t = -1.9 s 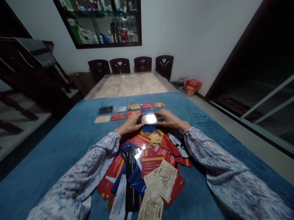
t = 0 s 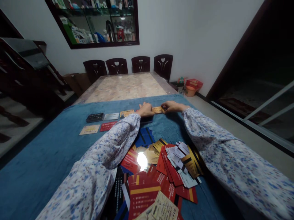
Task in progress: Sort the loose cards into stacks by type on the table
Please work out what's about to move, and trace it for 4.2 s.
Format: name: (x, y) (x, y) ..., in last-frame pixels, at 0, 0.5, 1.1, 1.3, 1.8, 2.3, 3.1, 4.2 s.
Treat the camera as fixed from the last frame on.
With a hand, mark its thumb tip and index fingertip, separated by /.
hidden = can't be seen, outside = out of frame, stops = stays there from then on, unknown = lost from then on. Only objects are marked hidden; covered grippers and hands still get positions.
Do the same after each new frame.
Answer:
left hand: (152, 114)/(151, 113) (152, 114)/(151, 113) (153, 114)/(152, 113) (153, 114)/(152, 113) (150, 115)/(151, 112) (143, 121)/(146, 119) (131, 133)/(141, 130) (133, 136)/(141, 132)
right hand: (164, 113)/(161, 109) (164, 112)/(161, 111) (162, 112)/(160, 110) (163, 112)/(160, 110) (162, 112)/(160, 109) (162, 115)/(158, 113) (146, 132)/(146, 131) (141, 144)/(143, 135)

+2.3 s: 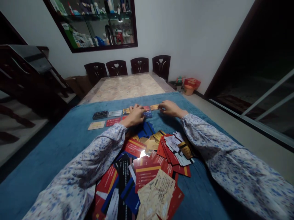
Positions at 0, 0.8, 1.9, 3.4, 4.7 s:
blue card: (145, 130) (143, 129) (142, 128) (143, 121) (144, 120)
left hand: (144, 116)/(147, 114) (133, 127)/(143, 124) (135, 130)/(142, 127) (133, 126)/(139, 125) (136, 126)/(139, 127)
right hand: (161, 110)/(158, 109) (147, 126)/(147, 125) (143, 136)/(145, 129) (146, 125)/(149, 129) (147, 118)/(147, 118)

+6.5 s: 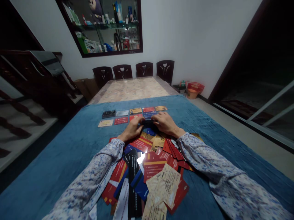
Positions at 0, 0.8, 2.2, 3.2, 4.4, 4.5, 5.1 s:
blue card: (148, 122) (148, 122) (150, 123) (151, 116) stops
left hand: (142, 126)/(145, 122) (142, 128)/(145, 118) (143, 129)/(145, 121) (145, 121)/(146, 116) (146, 118)/(146, 115) stops
right hand: (154, 122)/(150, 120) (155, 126)/(151, 118) (157, 128)/(153, 120) (158, 119)/(153, 115) (157, 117)/(155, 115) (157, 117)/(155, 115) (158, 116)/(153, 113)

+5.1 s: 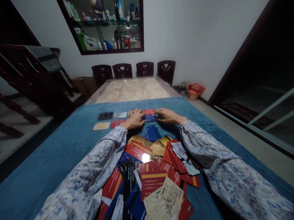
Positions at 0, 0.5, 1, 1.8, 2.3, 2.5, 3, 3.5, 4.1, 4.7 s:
blue card: (153, 133) (153, 133) (153, 133) (151, 133) (151, 132) (151, 132) (152, 132) (152, 130) (151, 128) (150, 126)
left hand: (145, 122)/(146, 117) (148, 131)/(150, 128) (149, 137)/(152, 135) (150, 139)/(145, 137) (150, 138)/(146, 137) (150, 138)/(146, 138) (149, 138)/(147, 140) (146, 134)/(145, 138) (142, 132)/(144, 134) (140, 128)/(146, 127)
right hand: (158, 120)/(153, 115) (157, 124)/(153, 125) (156, 130)/(150, 131) (156, 132)/(152, 131) (156, 133)/(151, 131) (157, 133)/(151, 131) (157, 134)/(153, 131) (156, 132)/(154, 131) (157, 128)/(155, 130) (156, 127)/(154, 128)

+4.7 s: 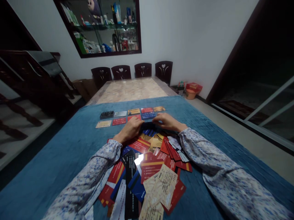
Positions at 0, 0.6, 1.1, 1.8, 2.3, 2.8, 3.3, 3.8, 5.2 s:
blue card: (148, 122) (147, 121) (146, 123) (147, 123) (147, 123) (148, 124) (148, 123) (149, 123) (148, 115)
left hand: (139, 125)/(145, 124) (138, 125)/(143, 122) (139, 128)/(143, 120) (141, 129)/(144, 119) (141, 129)/(144, 119) (141, 130)/(144, 120) (141, 129)/(143, 121) (143, 129)/(143, 121) (144, 119)/(144, 115)
right hand: (154, 123)/(152, 124) (155, 123)/(151, 120) (155, 125)/(150, 119) (154, 127)/(149, 119) (154, 127)/(149, 118) (155, 128)/(148, 119) (155, 128)/(150, 120) (156, 126)/(151, 119) (155, 118)/(151, 115)

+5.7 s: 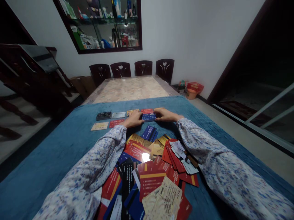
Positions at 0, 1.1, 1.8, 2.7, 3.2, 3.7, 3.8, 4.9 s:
left hand: (143, 121)/(143, 118) (143, 122)/(144, 118) (141, 128)/(142, 124) (151, 140)/(148, 133) (150, 138)/(146, 136) (147, 137)/(143, 136) stops
right hand: (155, 120)/(152, 116) (156, 120)/(151, 114) (158, 123)/(153, 121) (156, 134)/(145, 131) (156, 133)/(147, 130) (155, 132)/(149, 129) stops

